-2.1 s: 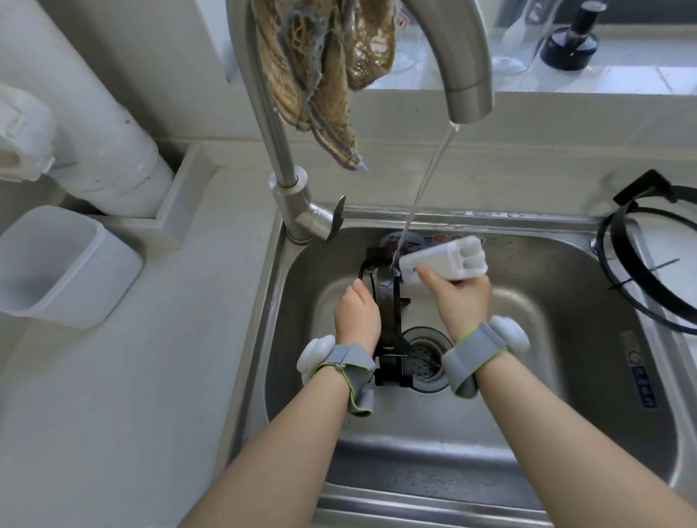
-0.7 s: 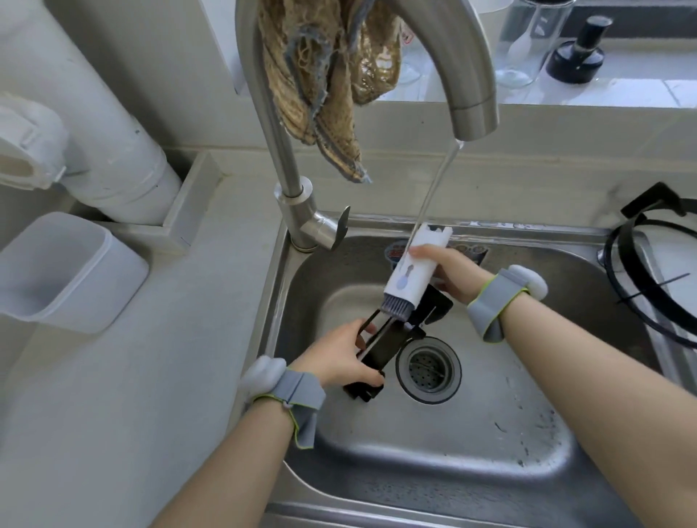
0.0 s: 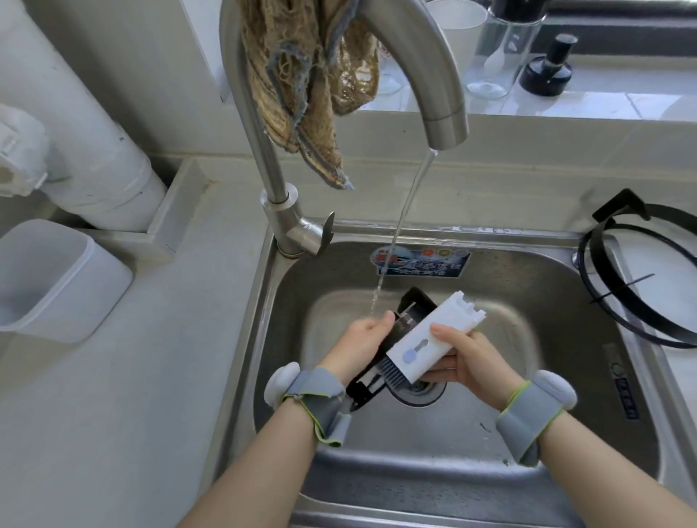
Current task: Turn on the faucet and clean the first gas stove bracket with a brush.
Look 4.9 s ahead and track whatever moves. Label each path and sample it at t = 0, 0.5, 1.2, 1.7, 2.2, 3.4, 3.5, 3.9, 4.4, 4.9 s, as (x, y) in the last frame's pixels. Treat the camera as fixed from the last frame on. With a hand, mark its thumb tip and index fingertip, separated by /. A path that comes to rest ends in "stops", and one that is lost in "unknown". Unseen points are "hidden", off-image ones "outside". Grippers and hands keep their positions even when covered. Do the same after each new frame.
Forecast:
black gas stove bracket: (390, 343) (370, 358) (384, 348) (388, 346) (386, 349) (385, 344) (383, 345) (382, 347) (385, 345) (359, 347)
white cleaning brush: (431, 341) (457, 289) (412, 262) (388, 258) (398, 260) (388, 256) (409, 253) (417, 269) (457, 281) (419, 282)
left hand: (390, 306)/(396, 336) (372, 312)/(380, 329) (384, 307)/(378, 325) (385, 304)/(381, 322) (385, 308)/(383, 328) (392, 312)/(384, 330) (389, 310)/(379, 328) (389, 308)/(377, 325) (390, 314)/(382, 329) (364, 274)/(378, 312)
right hand: (426, 327)/(420, 329) (448, 282)/(446, 284) (398, 270)/(406, 276) (382, 277)/(393, 271) (393, 282)/(398, 270) (381, 281)/(389, 264) (387, 276)/(398, 261) (393, 285)/(407, 268) (443, 266)/(437, 278) (408, 273)/(395, 278)

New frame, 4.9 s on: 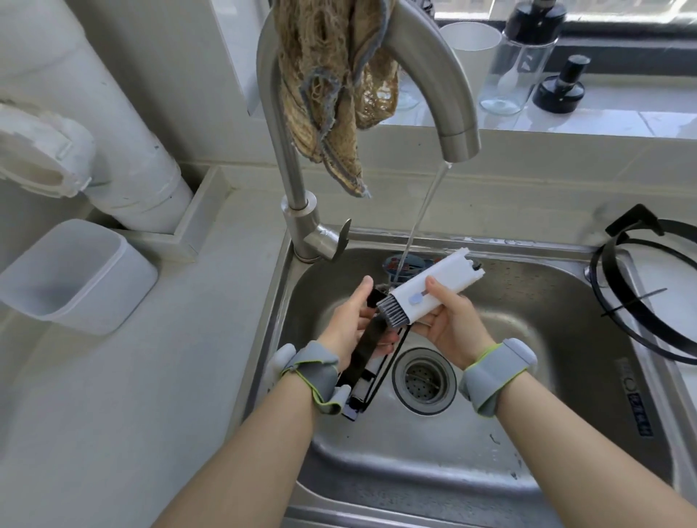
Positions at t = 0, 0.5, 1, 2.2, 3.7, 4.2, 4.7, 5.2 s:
black gas stove bracket: (370, 351) (382, 351) (396, 357) (396, 348) (408, 354) (403, 363) (398, 373) (407, 346)
white cleaning brush: (430, 288) (437, 314) (464, 288) (423, 264) (349, 293) (338, 300) (361, 285) (434, 261)
left hand: (377, 279)/(389, 317) (374, 334)/(369, 350) (386, 343)/(375, 341) (394, 314)/(391, 331) (404, 317)/(399, 333) unknown
right hand: (420, 280)/(407, 284) (431, 308)/(419, 298) (450, 287)/(455, 282) (408, 272)/(426, 268) (357, 295)/(352, 289) (352, 298)/(347, 293) (365, 295)/(357, 273) (419, 265)/(431, 254)

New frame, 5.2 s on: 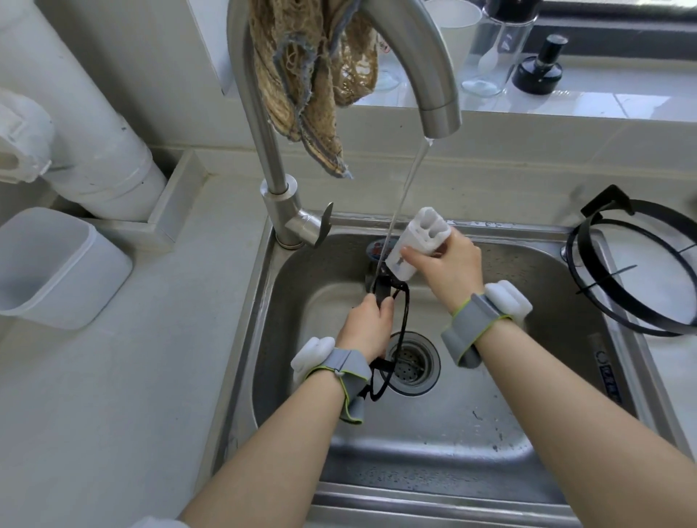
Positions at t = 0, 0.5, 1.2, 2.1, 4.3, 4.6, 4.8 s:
black gas stove bracket: (392, 330) (390, 330) (376, 334) (374, 314) hidden (388, 369) (391, 326)
white cleaning brush: (417, 244) (405, 252) (411, 265) (451, 280) (337, 252) (356, 262) (409, 259)
left hand: (387, 295)/(381, 314) (383, 294)/(377, 311) (385, 325)/(386, 336) (369, 297)/(376, 330) unknown
right hand: (402, 249)/(415, 237) (390, 248)/(402, 249) (426, 250)/(412, 268) (451, 274)/(454, 259) (343, 264)/(346, 241) (352, 270)/(352, 240) (399, 266)/(402, 243)

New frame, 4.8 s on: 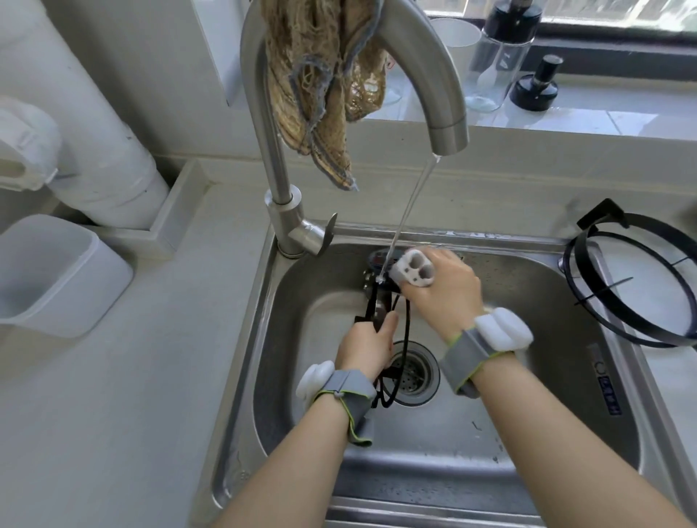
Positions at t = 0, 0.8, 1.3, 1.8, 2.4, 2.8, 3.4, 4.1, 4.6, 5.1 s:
black gas stove bracket: (392, 335) (385, 344) (381, 344) (387, 356) (385, 336) (384, 328) (384, 324) (383, 331) (377, 330) (371, 329)
white cleaning brush: (411, 269) (438, 268) (424, 292) (451, 309) (400, 261) (413, 261) (390, 253) (370, 247) (319, 277) (378, 263)
left hand: (392, 312)/(391, 354) (401, 325)/(380, 326) (371, 265)/(387, 294) (388, 334)/(391, 337) (378, 312)/(378, 315) (399, 309)/(390, 315) (392, 309)/(386, 312) (393, 323)/(387, 315) unknown
right hand: (401, 277)/(404, 253) (459, 259)/(451, 270) (443, 275)/(421, 285) (474, 289)/(463, 298) (392, 264)/(402, 263) (402, 260)/(417, 264) (384, 264)/(391, 258) (356, 261)/(376, 244) (327, 285)/(333, 264) (361, 272)/(366, 261)

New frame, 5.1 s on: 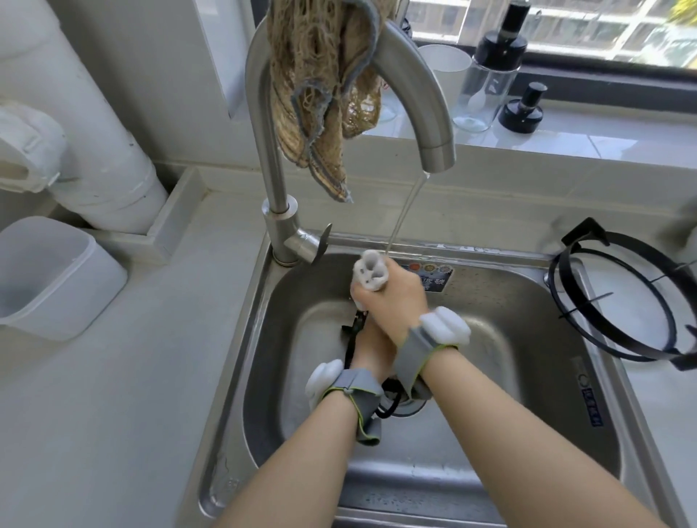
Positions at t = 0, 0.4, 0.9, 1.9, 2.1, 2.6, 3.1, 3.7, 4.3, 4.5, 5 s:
black gas stove bracket: (362, 337) (381, 332) (383, 335) (379, 350) (368, 346) (358, 325) (368, 322) (369, 342) (384, 331) stops
white cleaning brush: (370, 272) (419, 275) (414, 266) (444, 276) (438, 277) (398, 278) (413, 325) (412, 305) (402, 267) (400, 257) (376, 262)
left hand: (390, 324)/(388, 331) (384, 316)/(378, 323) (397, 324)/(388, 326) (383, 291)/(388, 307) (383, 320)/(378, 332) (389, 342)/(365, 317) (361, 287)/(385, 298) (370, 298)/(382, 296) (365, 301)/(372, 310) (369, 300)/(370, 311) (396, 311)/(388, 336)
right hand: (353, 281)/(359, 270) (410, 282)/(420, 270) (405, 269)/(414, 266) (446, 271)/(448, 265) (444, 274)/(444, 264) (389, 285)/(391, 264) (400, 336)/(401, 311) (402, 317)/(406, 292) (393, 270)/(402, 271) (391, 260)/(400, 257) (372, 272)/(375, 257)

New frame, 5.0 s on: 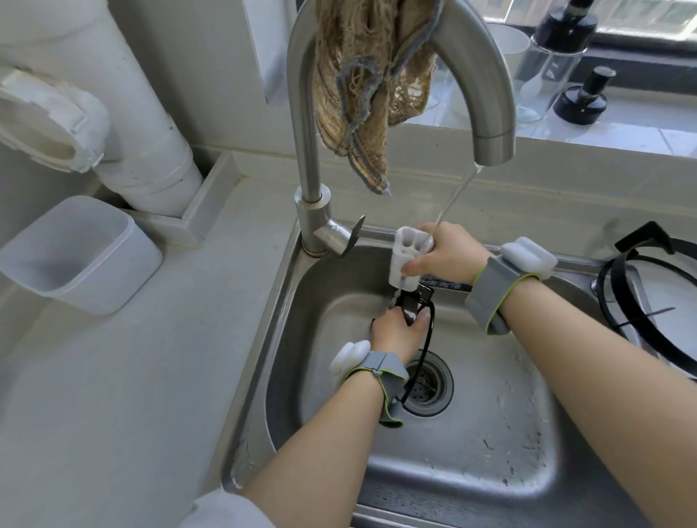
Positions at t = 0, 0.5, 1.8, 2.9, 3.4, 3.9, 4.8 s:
black gas stove bracket: (415, 332) (414, 341) (400, 340) (390, 323) (390, 335) (401, 333) (396, 333)
white cleaning brush: (408, 258) (363, 287) (444, 287) (470, 301) (435, 276) (430, 262) (426, 261)
left hand: (426, 309)/(415, 335) (410, 312)/(406, 326) (411, 273)/(418, 294) (376, 338)/(396, 326) (398, 347)/(402, 370) (398, 326)/(392, 319) (392, 322)/(389, 322)
right hand: (403, 268)/(407, 253) (369, 281)/(363, 279) (432, 302)/(434, 278) (464, 306)/(481, 280) (422, 285)/(430, 267) (417, 267)/(424, 262) (408, 275)/(412, 266)

